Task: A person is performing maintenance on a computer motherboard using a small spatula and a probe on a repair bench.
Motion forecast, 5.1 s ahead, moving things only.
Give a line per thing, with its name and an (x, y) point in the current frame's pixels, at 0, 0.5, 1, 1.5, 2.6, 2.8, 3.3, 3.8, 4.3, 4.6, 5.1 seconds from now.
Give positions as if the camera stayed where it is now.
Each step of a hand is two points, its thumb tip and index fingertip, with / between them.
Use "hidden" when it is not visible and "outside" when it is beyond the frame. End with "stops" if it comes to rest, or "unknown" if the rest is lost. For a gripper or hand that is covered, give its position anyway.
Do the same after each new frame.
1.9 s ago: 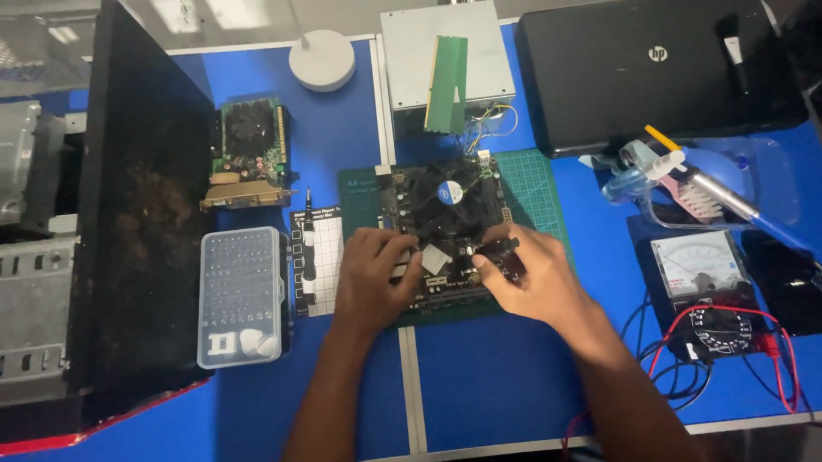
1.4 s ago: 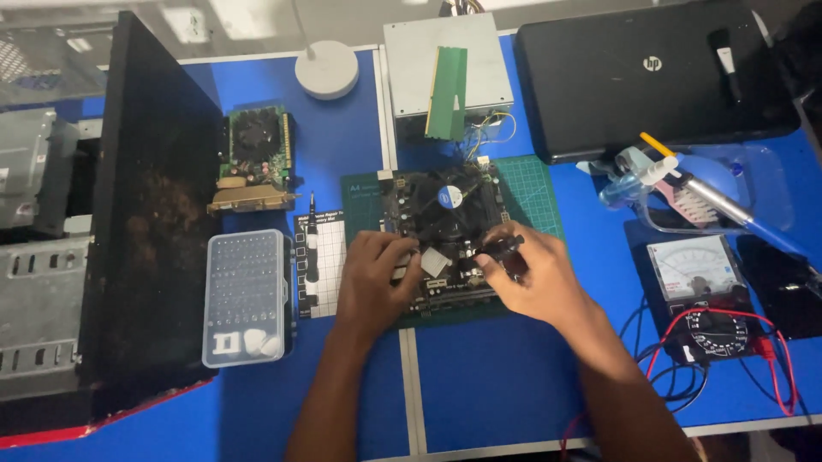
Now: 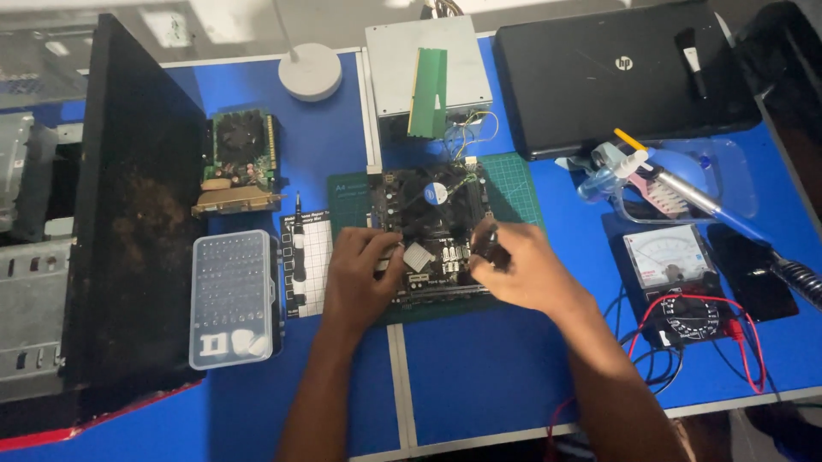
small black cleaning brush: (488, 248) (491, 248) (497, 236) (497, 238) (497, 234) (491, 243) (499, 236) (492, 243) (482, 248) (491, 242) (472, 257)
right hand: (471, 258)/(470, 252) (481, 258)/(481, 254) (493, 235)/(491, 230) (487, 242)/(487, 242) (488, 237)/(488, 241) (484, 251)/(483, 256) (493, 234)/(494, 234) (484, 251)/(485, 259) (471, 255)/(471, 255) (478, 253)/(481, 256) (462, 264)/(463, 265)

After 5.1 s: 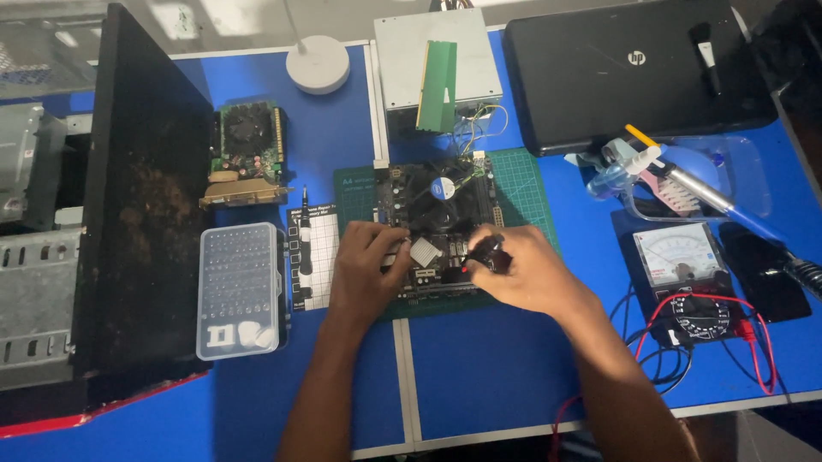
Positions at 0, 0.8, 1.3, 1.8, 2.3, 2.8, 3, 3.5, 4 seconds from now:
small black cleaning brush: (480, 254) (470, 250) (474, 240) (465, 241) (476, 249) (461, 252) (484, 245) (457, 258) (483, 241)
right hand: (470, 261)/(472, 262) (461, 255)/(461, 245) (469, 243)/(465, 233) (463, 249)/(456, 231) (470, 251)/(457, 238) (455, 253)/(444, 239) (472, 245)/(464, 237) (448, 256)/(438, 247) (474, 243)/(473, 234)

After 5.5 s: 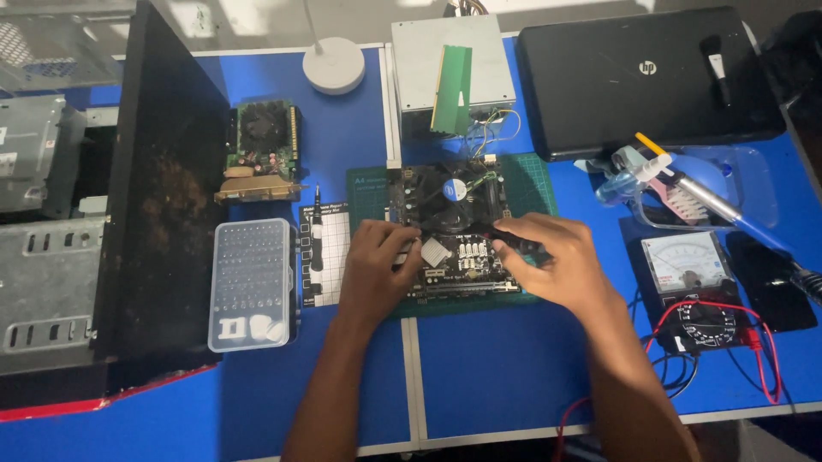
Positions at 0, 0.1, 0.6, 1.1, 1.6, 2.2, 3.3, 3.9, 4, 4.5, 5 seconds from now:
small black cleaning brush: (511, 240) (515, 240) (506, 245) (509, 240) (457, 264) (485, 246) (459, 251) (453, 250) (452, 249) (445, 263) (446, 262)
right hand: (497, 238)/(488, 228) (503, 237)/(493, 226) (488, 241)/(495, 236) (495, 241)/(490, 232) (453, 267)/(456, 263) (482, 246)/(476, 239) (457, 255)/(444, 244) (455, 258)/(444, 247) (450, 254)/(439, 244) (440, 270)/(437, 254) (439, 263)/(438, 255)

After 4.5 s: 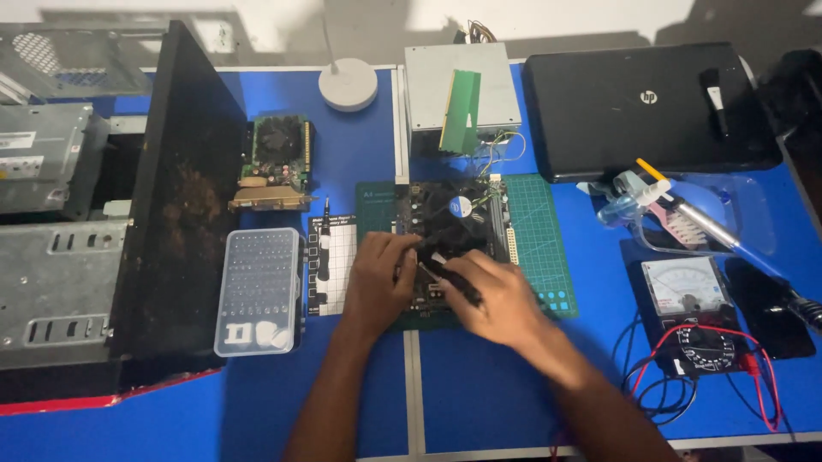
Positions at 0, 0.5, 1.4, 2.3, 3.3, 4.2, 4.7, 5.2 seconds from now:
small black cleaning brush: (451, 277) (451, 276) (453, 281) (443, 286) (458, 294) (449, 278) (474, 284) (478, 274)
right hand: (445, 285)/(443, 269) (445, 278)/(444, 270) (447, 287)/(448, 280) (440, 295)/(437, 281) (450, 295)/(447, 290) (446, 281)/(443, 271) (460, 272)/(465, 276) (462, 266)/(464, 266)

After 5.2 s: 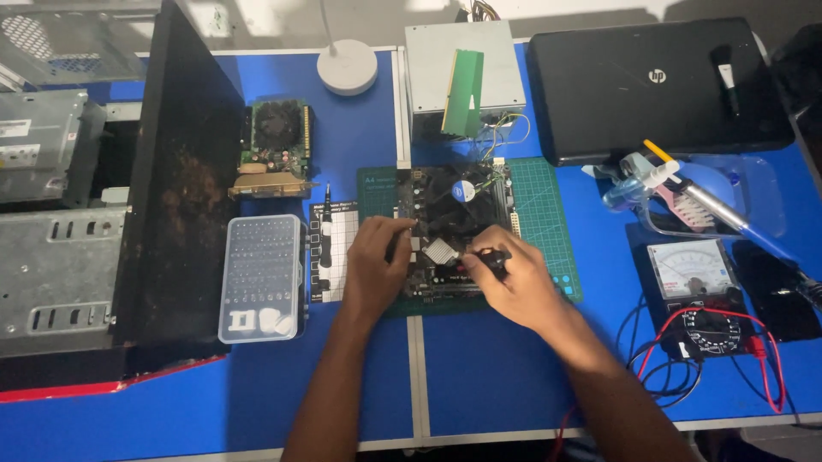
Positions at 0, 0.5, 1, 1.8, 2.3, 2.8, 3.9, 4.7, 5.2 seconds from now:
right hand: (466, 251)/(468, 252) (460, 265)/(468, 259) (456, 264)/(460, 257) (456, 266)/(462, 257) (463, 259)/(466, 251) (472, 256)/(476, 261) (478, 252)/(486, 262) (481, 243)/(481, 254) (472, 251)/(474, 250)

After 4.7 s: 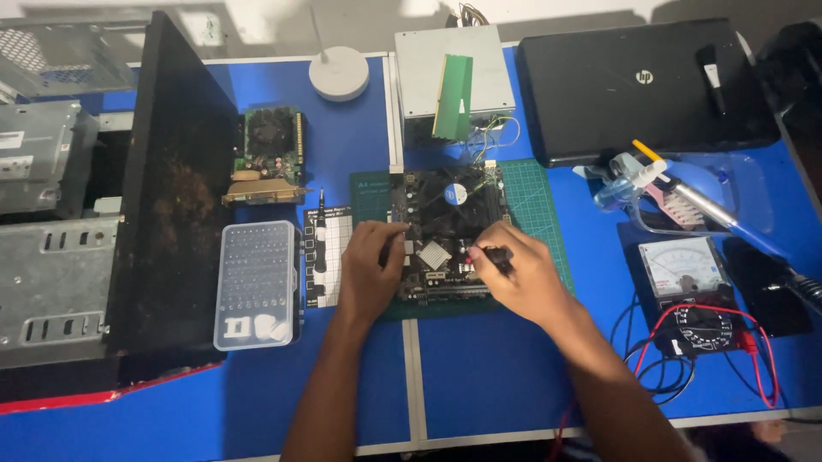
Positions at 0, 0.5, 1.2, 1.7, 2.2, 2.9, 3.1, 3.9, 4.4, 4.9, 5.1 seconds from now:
small black cleaning brush: (488, 257) (477, 255) (481, 258) (466, 248) (487, 257) (486, 269) (485, 268) (494, 256) (492, 252) (488, 249) (473, 248)
left hand: (399, 233)/(408, 230) (397, 234)/(406, 231) (397, 233)/(406, 230) (397, 232)/(406, 228) (398, 233)/(407, 230) (398, 233)/(407, 229) (398, 234)/(407, 231) (417, 248)/(420, 241) (439, 265)/(435, 263) (441, 267)/(436, 265) (440, 268)/(435, 270)
right hand: (472, 245)/(472, 256) (463, 254)/(465, 253) (464, 251)/(472, 261) (462, 250)/(460, 243) (474, 252)/(467, 254) (476, 264)/(464, 263) (479, 268)/(472, 270) (478, 241)/(481, 259) (477, 239)/(484, 257) (474, 236)/(474, 245) (467, 243)/(462, 242)

